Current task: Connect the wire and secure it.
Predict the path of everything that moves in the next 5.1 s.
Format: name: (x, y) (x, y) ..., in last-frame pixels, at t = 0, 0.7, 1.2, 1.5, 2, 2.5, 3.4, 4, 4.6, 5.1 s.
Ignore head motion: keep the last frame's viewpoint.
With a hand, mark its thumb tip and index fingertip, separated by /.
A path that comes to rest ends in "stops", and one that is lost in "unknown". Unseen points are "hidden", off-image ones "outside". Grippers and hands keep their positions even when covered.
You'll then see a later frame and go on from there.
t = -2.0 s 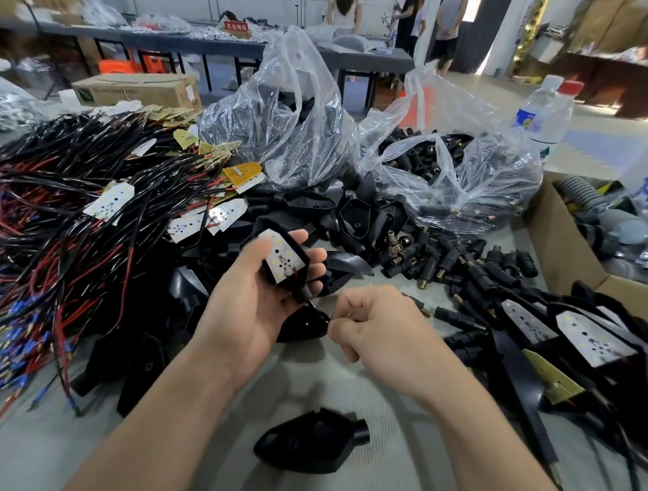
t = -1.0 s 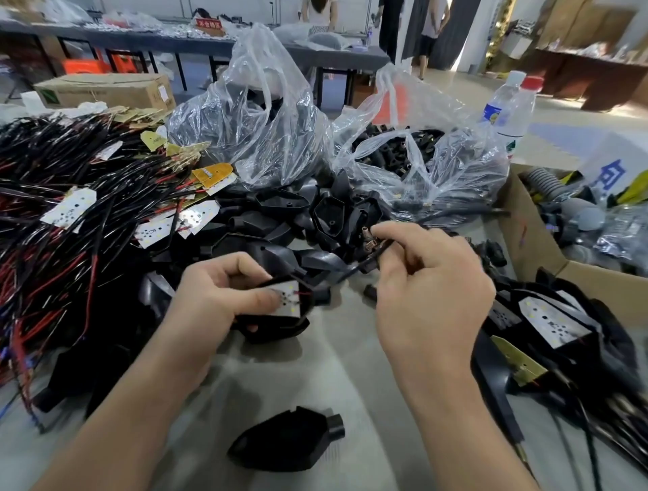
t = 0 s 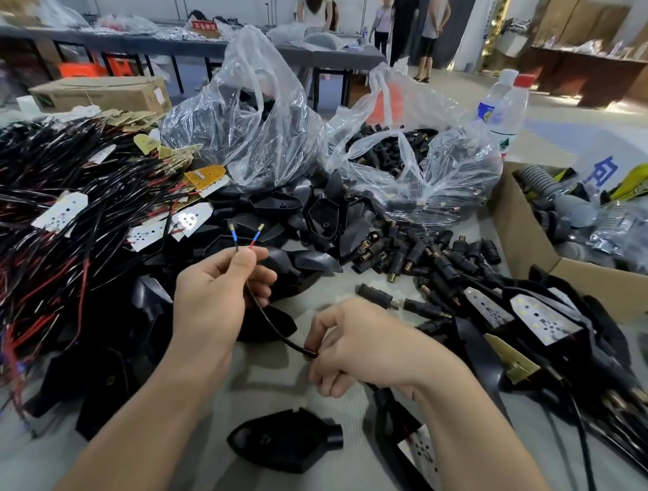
black lamp housing with white LED board and cable: (407, 445) (417, 444) (412, 444) (408, 443) (409, 447) (415, 450) (416, 452) (415, 456) stops
black rubber stem with brass threaded tip: (377, 297) (341, 271) (338, 282) (336, 281) (336, 277) (344, 275) (338, 278) (329, 284) (336, 283) (325, 286)
left hand: (245, 250)/(267, 256) (287, 273)/(297, 273) (304, 283)/(307, 280) (302, 289)/(306, 285) (299, 280)/(303, 279) (301, 283)/(296, 263) (290, 274)/(290, 260) (301, 293)/(306, 296) (310, 293)/(307, 287) (300, 289)/(300, 276)
right hand: (317, 370)/(310, 365) (335, 291)/(334, 274) (342, 297)/(327, 278) (337, 291)/(326, 268) (334, 288)/(323, 266) (338, 285)/(326, 268) (335, 291)/(322, 271) (335, 289)/(314, 279) (342, 289)/(318, 279) (321, 296)/(314, 273)

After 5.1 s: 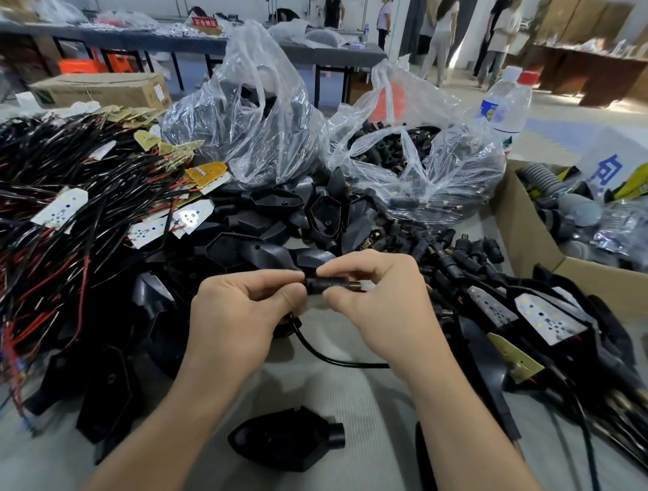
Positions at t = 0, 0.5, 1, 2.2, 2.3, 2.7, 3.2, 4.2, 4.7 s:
black lamp housing with white LED board and cable: (423, 456) (431, 455) (438, 454) (436, 461) (436, 455) (439, 459) (440, 463) (445, 455) (448, 456)
black rubber stem with brass threaded tip: (329, 284) (329, 282) (341, 280) (331, 286) (330, 289) (334, 285) (332, 292) (339, 298) (371, 271)
left hand: (303, 287)/(303, 274) (309, 290)/(305, 284) (308, 294)/(312, 289) (304, 299)/(308, 291) (306, 305)/(311, 298) (304, 295)/(314, 302) (307, 306)/(317, 317) (314, 315)/(320, 321) (290, 294)/(297, 300)
right hand: (324, 294)/(316, 271) (325, 296)/(329, 274) (339, 297)/(344, 277) (329, 300)/(331, 283) (329, 307)/(327, 287) (330, 296)/(329, 273) (331, 301)/(326, 281) (340, 306)/(338, 293) (367, 277)/(377, 262)

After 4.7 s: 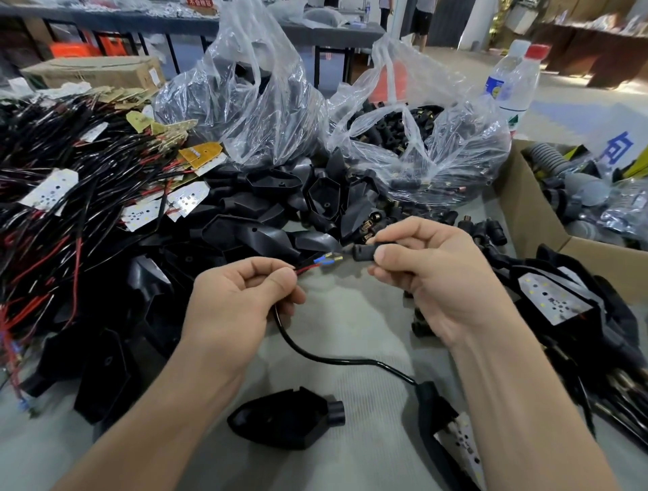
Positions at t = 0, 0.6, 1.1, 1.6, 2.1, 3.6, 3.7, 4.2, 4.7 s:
black rubber stem with brass threaded tip: (372, 252) (351, 282) (349, 283) (364, 253) (361, 263) (343, 266) (343, 265) (344, 261) (339, 267)
left hand: (288, 276)/(295, 282) (299, 271)/(307, 273) (303, 255)/(312, 271) (313, 263)/(320, 272) (310, 260)/(320, 267) (300, 250)/(305, 250) (300, 254)/(304, 243) (314, 266)/(324, 258) (307, 275)/(319, 271)
right hand: (367, 258)/(378, 242) (331, 261)/(334, 267) (329, 261)/(333, 268) (366, 263)/(356, 244) (365, 268)/(358, 254) (347, 267)/(349, 253) (348, 267)/(350, 253) (347, 263)/(351, 250) (343, 276)/(343, 259)

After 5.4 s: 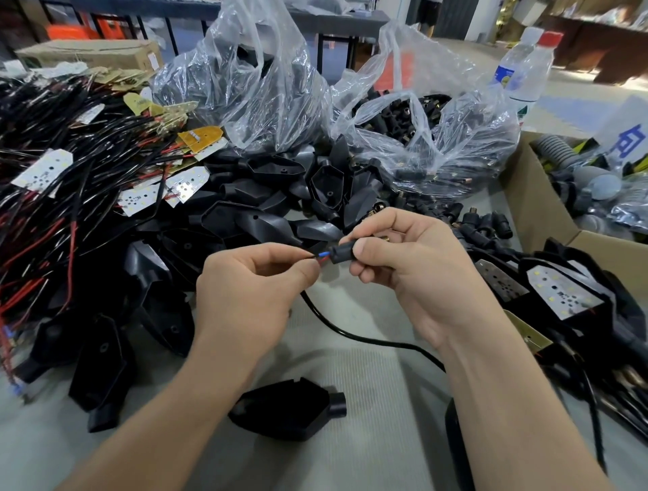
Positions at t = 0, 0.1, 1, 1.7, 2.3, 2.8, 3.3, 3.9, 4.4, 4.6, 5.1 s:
black rubber stem with brass threaded tip: (347, 251) (347, 254) (336, 252) (343, 257) (340, 252) (335, 249) (333, 245) (329, 257) (333, 251) (336, 256) (339, 261)
left hand: (320, 260)/(313, 249) (323, 264)/(319, 255) (313, 255)/(315, 252) (316, 259)/(326, 262) (323, 268)/(320, 254) (314, 261)/(318, 257) (313, 252)/(318, 251) (307, 265)/(317, 264) (317, 271)/(325, 278) (322, 274)/(329, 278) (318, 271)/(328, 272)
right hand: (351, 254)/(354, 241) (351, 259)/(352, 244) (342, 252)/(345, 243) (349, 258)/(353, 251) (343, 218)/(343, 238) (338, 254)/(338, 240) (343, 240)/(340, 235) (337, 257)/(341, 254) (341, 248)/(345, 249) (348, 254)/(348, 256) (343, 253)/(346, 257)

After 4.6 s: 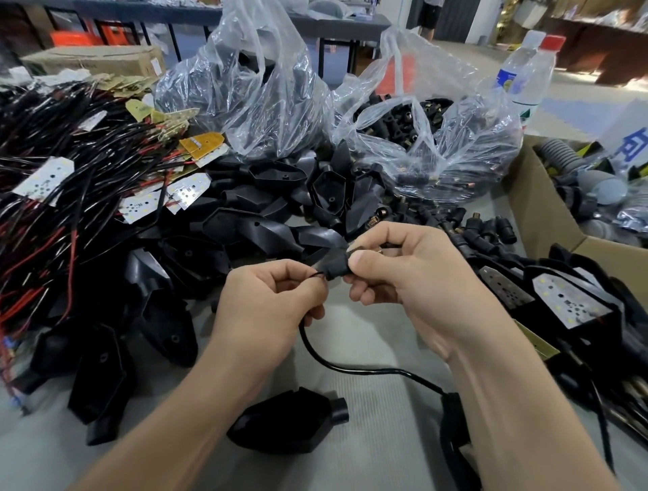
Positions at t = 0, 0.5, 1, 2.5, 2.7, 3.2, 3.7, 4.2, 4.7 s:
black lamp housing with white LED board and cable: (458, 445) (455, 446) (459, 448) (449, 460) (450, 466) (365, 366) (450, 451) (452, 448) (452, 455)
black rubber stem with brass threaded tip: (338, 264) (340, 269) (338, 252) (339, 250) (338, 253) (354, 241) (370, 239) (365, 238) (360, 235)
left hand: (324, 283)/(331, 287) (320, 279)/(329, 281) (321, 279)/(335, 294) (322, 274)/(331, 294) (322, 275)/(330, 299) (320, 266)/(333, 293) (311, 255)/(321, 284) (314, 256)/(322, 249) (329, 270)/(335, 274)
right hand: (350, 263)/(350, 264) (345, 262)/(348, 266) (349, 254)/(343, 241) (334, 255)/(331, 242) (332, 254)/(328, 245) (352, 240)/(348, 228) (371, 233)/(370, 228) (366, 230)/(364, 227) (356, 228)/(354, 236)

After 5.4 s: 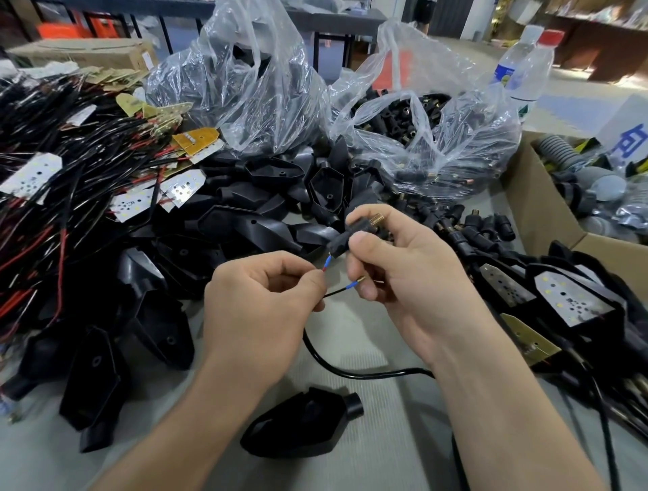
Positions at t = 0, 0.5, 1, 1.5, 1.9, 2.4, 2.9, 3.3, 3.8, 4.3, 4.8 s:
black lamp housing with white LED board and cable: (458, 459) (464, 455) (465, 452) (461, 460) (468, 456) (465, 454) (478, 459) (472, 462) (471, 478) (354, 344) (346, 342)
black rubber stem with brass threaded tip: (350, 236) (350, 247) (345, 252) (342, 253) (342, 263) (345, 267) (347, 267) (339, 250) (316, 248) (284, 242) (278, 239)
left hand: (321, 273)/(330, 272) (329, 257)/(328, 261) (327, 270)/(329, 261) (321, 269)/(330, 264) (333, 277)/(324, 246) (327, 283)/(331, 276) (344, 284)/(342, 250) (328, 273)/(334, 262) (321, 266)/(339, 270) (312, 258)/(317, 252) (299, 256)/(304, 250)
right hand: (349, 242)/(344, 225) (348, 244)/(344, 239) (345, 257)/(339, 240) (342, 261)/(338, 246) (340, 263)/(340, 264) (346, 265)/(343, 268) (342, 260)/(341, 274) (371, 238)/(368, 246) (357, 236)/(352, 245) (319, 262)/(309, 251) (319, 251)/(323, 269)

